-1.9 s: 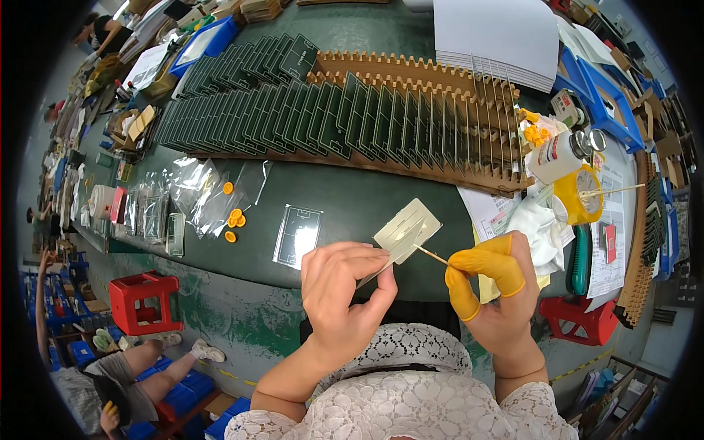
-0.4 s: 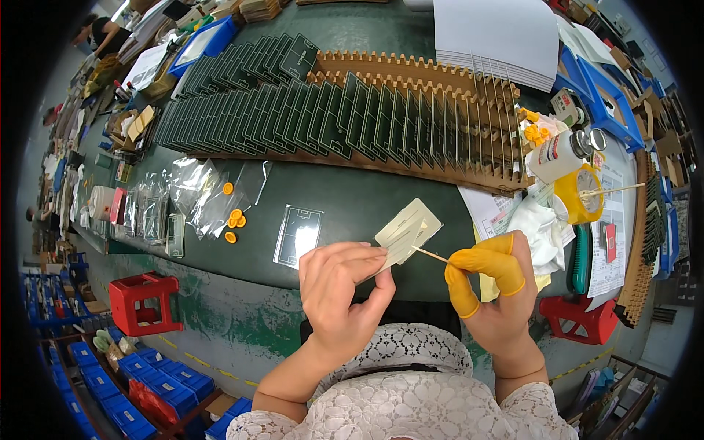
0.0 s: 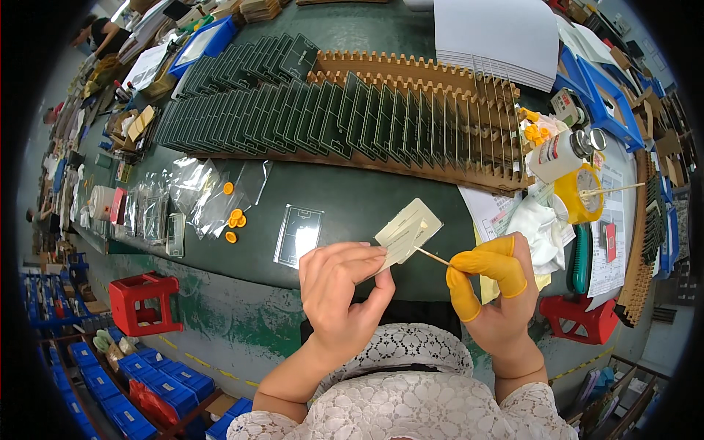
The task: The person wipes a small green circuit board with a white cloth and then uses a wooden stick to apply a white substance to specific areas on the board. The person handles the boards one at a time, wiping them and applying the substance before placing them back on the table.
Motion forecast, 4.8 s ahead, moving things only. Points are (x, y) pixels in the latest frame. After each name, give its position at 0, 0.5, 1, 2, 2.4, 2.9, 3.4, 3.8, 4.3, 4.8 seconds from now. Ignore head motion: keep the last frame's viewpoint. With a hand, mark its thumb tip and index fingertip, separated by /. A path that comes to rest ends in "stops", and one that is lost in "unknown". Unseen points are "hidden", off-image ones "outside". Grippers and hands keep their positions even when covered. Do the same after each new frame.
thin wooden stick: (436, 257) (429, 262) (427, 266) (426, 261) (428, 260) (426, 260) (433, 253) (428, 258) (433, 263) (425, 268)
right hand: (446, 273)/(460, 259) (442, 278)/(457, 262) (440, 281)/(454, 265) (441, 278)/(452, 264) (442, 279)/(451, 264) (442, 277)/(452, 264) (445, 272)/(457, 258) (444, 275)/(454, 260) (443, 282)/(455, 268) (438, 285)/(450, 271)

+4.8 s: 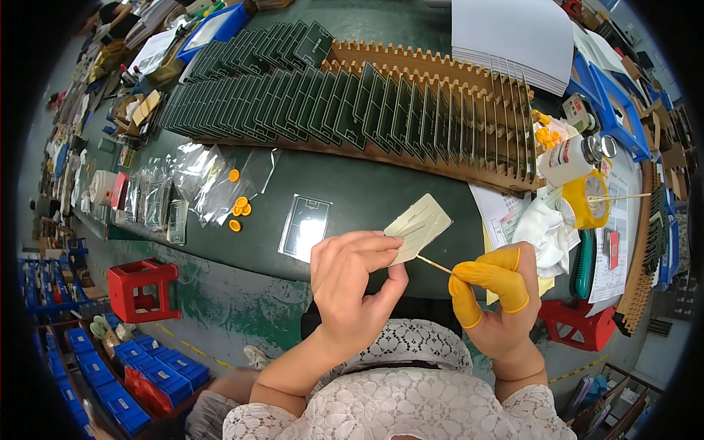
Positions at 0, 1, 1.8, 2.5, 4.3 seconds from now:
small green and cream board: (409, 239) hidden (365, 225) (372, 226) (395, 238)
thin wooden stick: (437, 265) (436, 266) (434, 241) (427, 238) (425, 272)
right hand: (448, 283)/(462, 269) (447, 283)/(460, 269) (447, 252)/(454, 244) (442, 252)/(449, 242) (441, 286)/(454, 269)

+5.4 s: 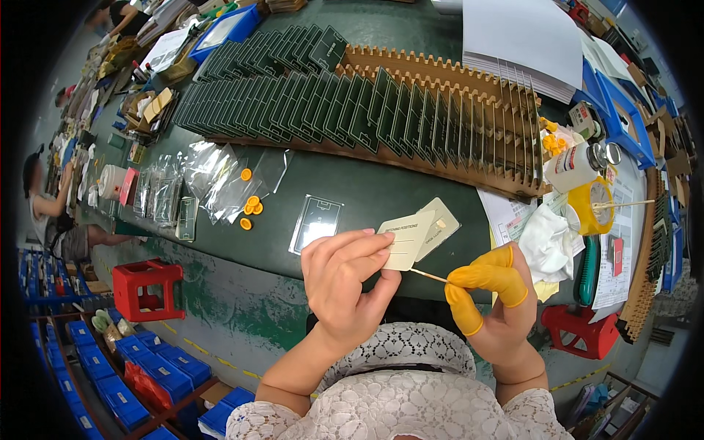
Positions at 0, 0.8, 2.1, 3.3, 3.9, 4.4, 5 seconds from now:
small green and cream board: hidden (403, 238) (401, 236) (381, 238) (396, 242) stops
thin wooden stick: (431, 276) (430, 273) (438, 248) (436, 240) (418, 287) (414, 281) (415, 281)
right hand: (446, 290)/(459, 274) (444, 290)/(457, 273) (452, 264)/(463, 252) (450, 254)/(456, 243) (430, 303)/(441, 286) stops

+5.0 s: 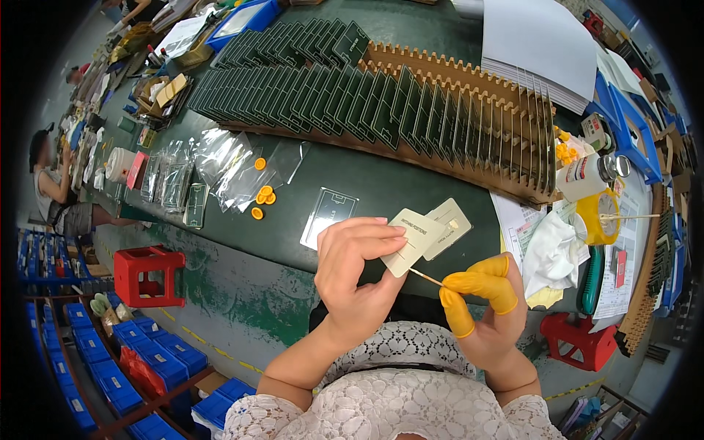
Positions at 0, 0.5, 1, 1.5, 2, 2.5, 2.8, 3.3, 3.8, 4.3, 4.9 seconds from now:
small green and cream board: (410, 241) (410, 241) (410, 242) (409, 242) (409, 242) (409, 242) (409, 242) (409, 242) (409, 242) (407, 241) (376, 225)
thin wooden stick: (428, 278) (422, 283) (429, 275) (430, 275) (429, 276) (429, 278) (426, 277) (425, 279) (424, 280) (434, 268) (471, 237)
right hand: (438, 296)/(451, 280) (435, 299)/(448, 282) (440, 294)/(455, 276) (439, 293)/(454, 277) (439, 294)/(454, 277) (439, 295)/(453, 279) (437, 293)/(451, 277) (435, 293)/(449, 277) (436, 295)/(447, 277) (444, 287)/(456, 271) (481, 256)/(490, 243)

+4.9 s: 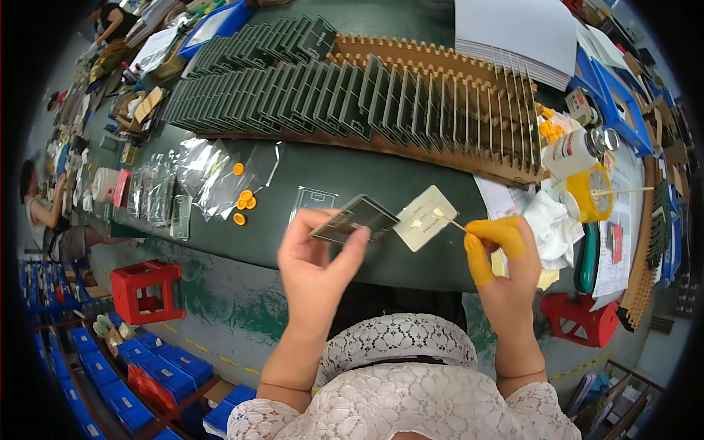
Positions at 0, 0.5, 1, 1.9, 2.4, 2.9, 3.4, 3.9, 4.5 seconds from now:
small green and cream board: (355, 221) (356, 223) (361, 231) (387, 243) stops
thin wooden stick: (456, 224) (433, 229) (433, 234) (434, 258) stops
left hand: (364, 235)/(341, 229) (362, 234)/(345, 228) (368, 235)/(353, 231) (376, 248)/(374, 249) stops
right hand: (469, 243)/(477, 230) (447, 242)/(453, 232) (447, 245)/(454, 235) (449, 274)/(461, 256) (449, 271)/(462, 252) unknown

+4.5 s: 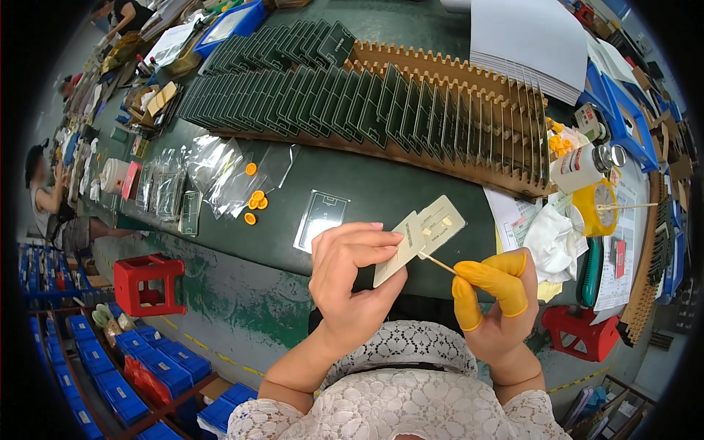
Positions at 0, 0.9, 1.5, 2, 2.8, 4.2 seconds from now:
small green and cream board: (399, 247) (396, 248) (392, 251) (367, 233) (391, 244) (397, 249)
thin wooden stick: (440, 264) (449, 259) (454, 255) (445, 238) (459, 251) (422, 287)
left hand: (387, 253)/(387, 254) (388, 254)/(386, 256) (385, 251)/(380, 255) (366, 241)/(355, 230) (391, 249)/(387, 244) (398, 262)/(395, 250)

